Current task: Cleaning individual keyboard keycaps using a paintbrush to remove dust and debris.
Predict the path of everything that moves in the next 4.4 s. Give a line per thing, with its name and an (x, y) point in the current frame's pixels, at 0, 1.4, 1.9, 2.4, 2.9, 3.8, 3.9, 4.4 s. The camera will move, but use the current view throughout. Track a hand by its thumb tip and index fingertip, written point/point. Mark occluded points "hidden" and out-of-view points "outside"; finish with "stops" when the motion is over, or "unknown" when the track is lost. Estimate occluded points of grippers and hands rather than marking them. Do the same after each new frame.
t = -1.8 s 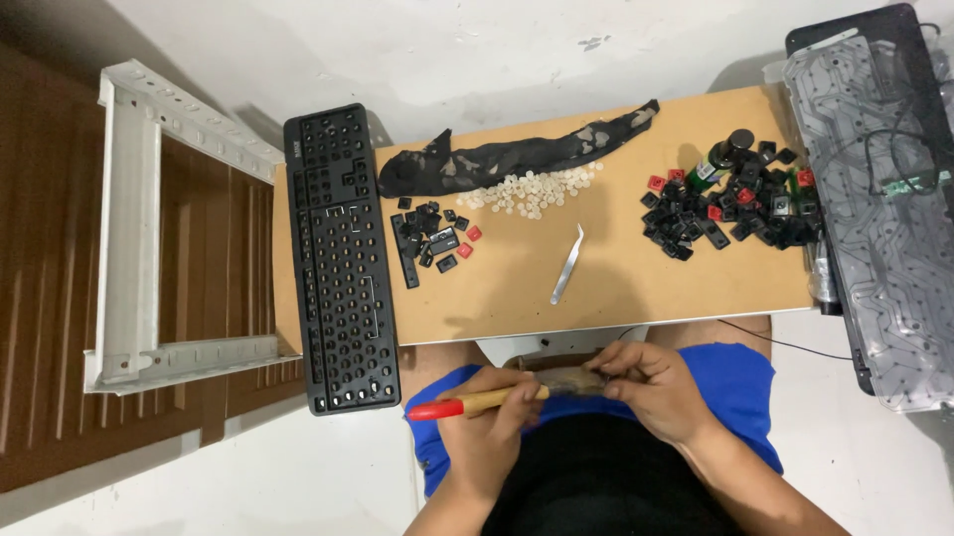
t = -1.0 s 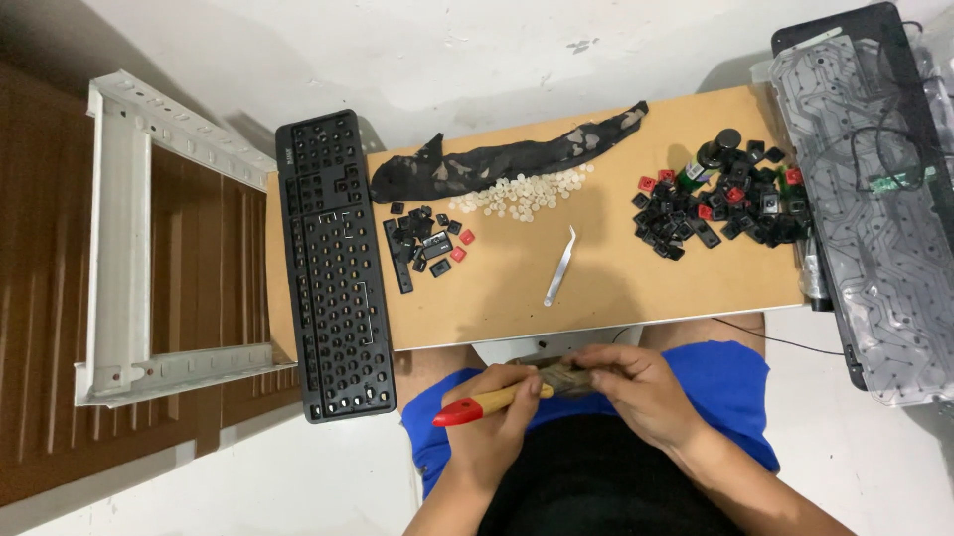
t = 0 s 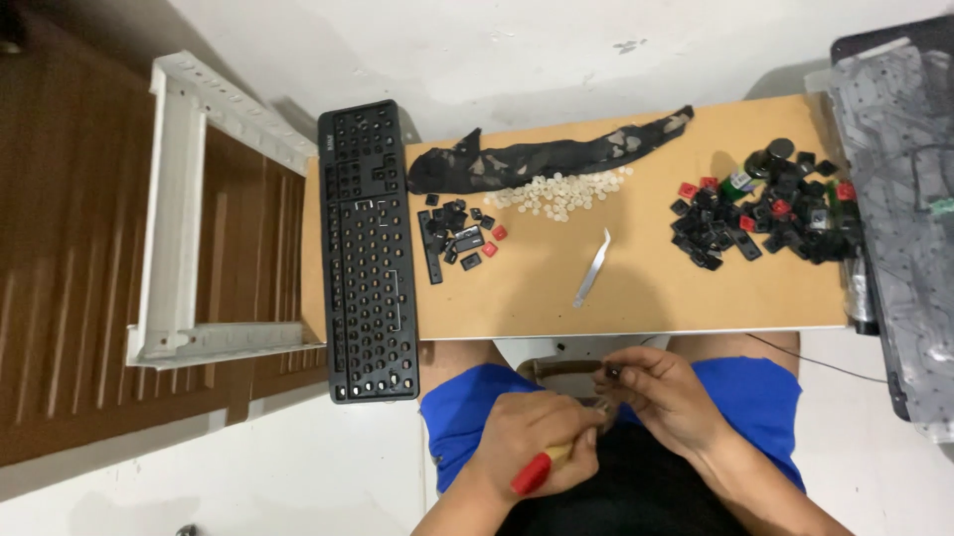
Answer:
paintbrush with red-tipped wooden handle: (563, 447) (501, 441) (555, 426) (564, 425) (602, 385) (584, 398) (599, 398) (585, 384)
long black keycap: (747, 247) (747, 247) (747, 247) (753, 252) (697, 322) (666, 344) (663, 340) (647, 337)
left hand: (582, 420)/(597, 413) (526, 428)/(534, 410) (576, 418)/(586, 402) (581, 421)/(588, 400) (628, 375)/(633, 338) (614, 381)/(633, 373) (622, 384)/(641, 375) (602, 361)/(619, 353)
right hand: (624, 376)/(610, 365) (581, 301)/(573, 286) (754, 259)/(755, 240) (753, 269)/(770, 247) (700, 338)/(684, 312) (668, 361)/(652, 320) (667, 355)/(651, 317) (648, 354)/(643, 312)

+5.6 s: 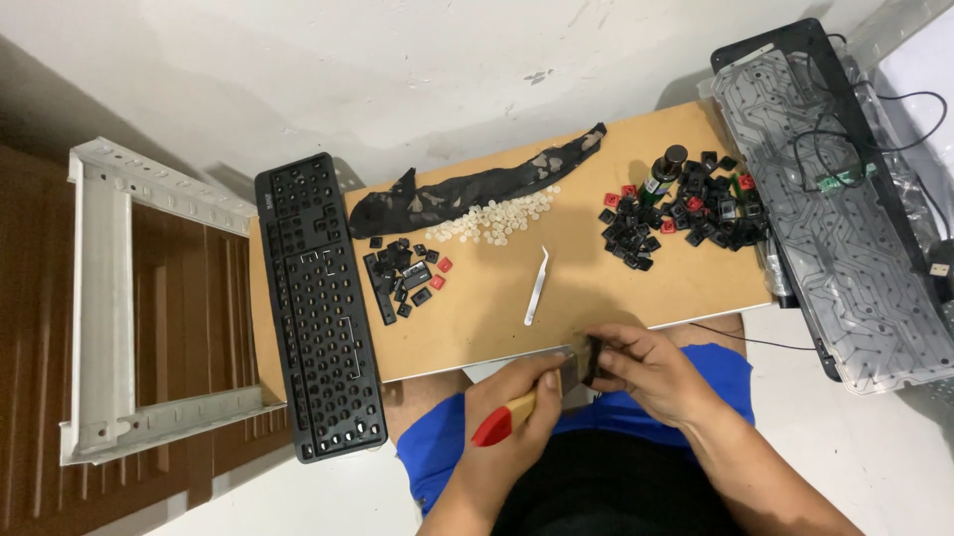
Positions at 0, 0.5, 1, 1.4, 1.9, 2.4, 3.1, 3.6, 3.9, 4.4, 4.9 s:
paintbrush with red-tipped wooden handle: (531, 400) (547, 412) (530, 406) (521, 405) (513, 395) (514, 400) (528, 409) (542, 423) (515, 420) (525, 406) (515, 379)
long black keycap: (592, 360) (591, 359) (592, 363) (588, 357) (590, 355) (596, 352) (600, 348) (605, 349) (610, 351) (592, 344) (582, 379)
left hand: (549, 377)/(561, 366) (570, 392)/(580, 378) (551, 387)/(564, 376) (549, 385)/(563, 372) (540, 374)/(552, 366) (533, 372)/(551, 368) (542, 383)/(560, 382) (571, 403)/(578, 386) (531, 397)/(547, 398) (543, 383)/(557, 371) (537, 362)/(551, 356)
right hand: (601, 358)/(582, 333) (599, 359)/(581, 336) (602, 364)/(584, 342) (598, 361)/(582, 340) (598, 364)/(583, 338) (607, 356)/(598, 341) (612, 355)/(606, 338) (613, 360)/(595, 338) (623, 352)/(605, 329) (600, 345)/(583, 329) (592, 366)/(573, 349)

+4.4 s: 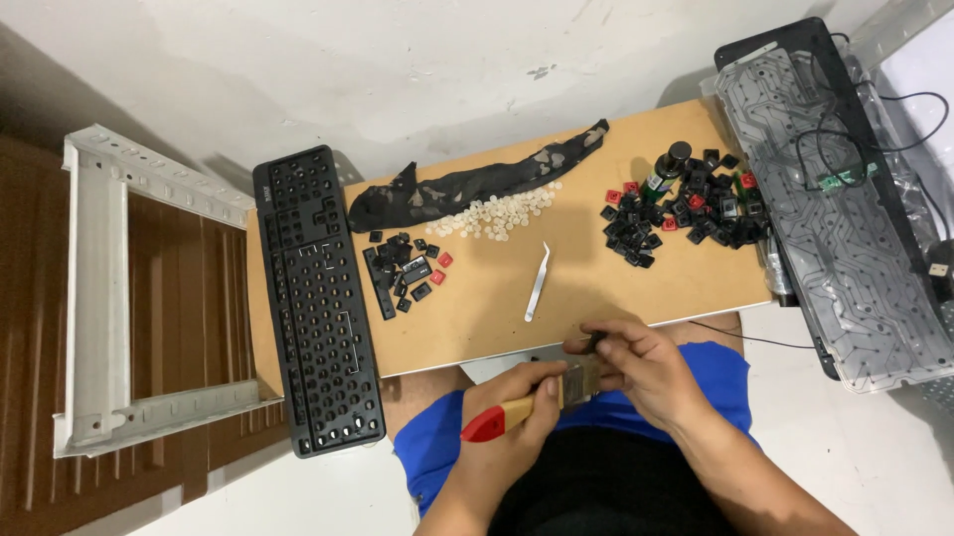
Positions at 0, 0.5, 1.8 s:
paintbrush with red-tipped wooden handle: (529, 404) (520, 377) (472, 470)
long black keycap: (595, 342) (584, 377) (489, 320)
left hand: (548, 381)/(562, 369) (542, 359)/(556, 353) (482, 446)/(498, 432)
right hand: (602, 344)/(585, 327) (594, 365)/(575, 347) (494, 320)/(479, 307)

